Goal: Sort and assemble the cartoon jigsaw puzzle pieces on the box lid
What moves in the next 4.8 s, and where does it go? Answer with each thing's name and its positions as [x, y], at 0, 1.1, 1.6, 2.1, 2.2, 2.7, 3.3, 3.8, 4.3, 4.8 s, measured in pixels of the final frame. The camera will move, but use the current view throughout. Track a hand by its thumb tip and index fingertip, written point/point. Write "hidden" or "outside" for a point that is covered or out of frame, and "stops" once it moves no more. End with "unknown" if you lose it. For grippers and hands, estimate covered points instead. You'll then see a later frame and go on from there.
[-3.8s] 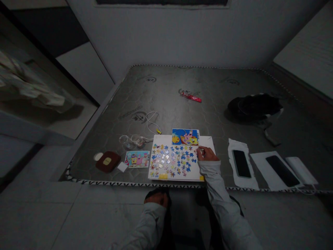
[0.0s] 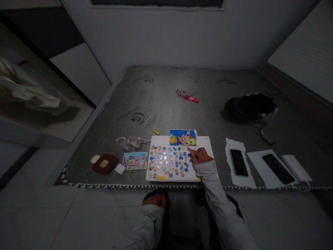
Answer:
right hand: [192, 152]/[191, 150] [192, 152]/[192, 150] [192, 152]/[192, 149] [192, 152]/[192, 150] [192, 152]/[192, 150] [197, 150]/[197, 153] [200, 155]/[198, 152] [203, 163]/[201, 158] [206, 164]/[204, 158] [197, 159]/[196, 152]

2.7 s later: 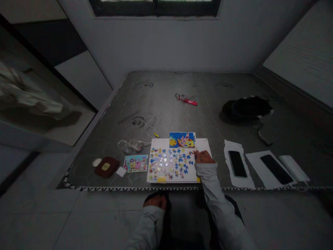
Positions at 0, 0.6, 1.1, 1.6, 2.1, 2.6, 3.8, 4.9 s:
right hand: [196, 152]/[196, 155] [198, 157]/[197, 154] [202, 164]/[200, 160] [205, 165]/[203, 159] [196, 160]/[195, 153] [192, 160]/[191, 153] [194, 167]/[193, 161] [187, 167]/[185, 160]

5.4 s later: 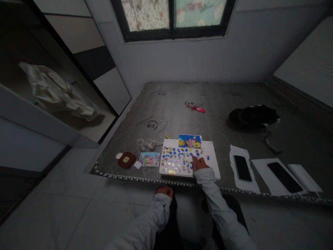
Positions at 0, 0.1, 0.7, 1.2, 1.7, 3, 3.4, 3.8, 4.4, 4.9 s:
right hand: [194, 163]/[194, 157] [192, 162]/[192, 156] [192, 160]/[191, 154] [191, 165]/[190, 159] [188, 163]/[187, 158] [191, 161]/[189, 158] [198, 157]/[198, 158] [203, 163]/[206, 166] [203, 165]/[204, 166] [200, 166]/[200, 161]

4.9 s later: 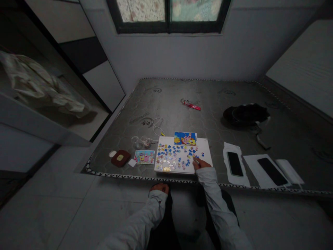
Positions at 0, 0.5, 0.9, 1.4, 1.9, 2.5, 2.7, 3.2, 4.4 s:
right hand: [195, 163]/[195, 158] [196, 165]/[195, 161] [184, 165]/[183, 163] [166, 163]/[166, 160] [166, 163]/[165, 161] [164, 164]/[166, 162] [164, 165]/[166, 163] [166, 163]/[167, 162] unknown

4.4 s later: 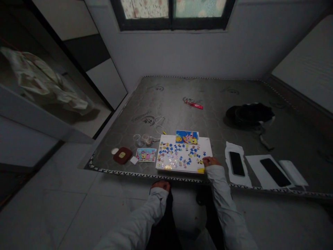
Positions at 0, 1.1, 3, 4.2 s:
pale multicolored jigsaw piece: hidden hidden [170, 164] [200, 162]

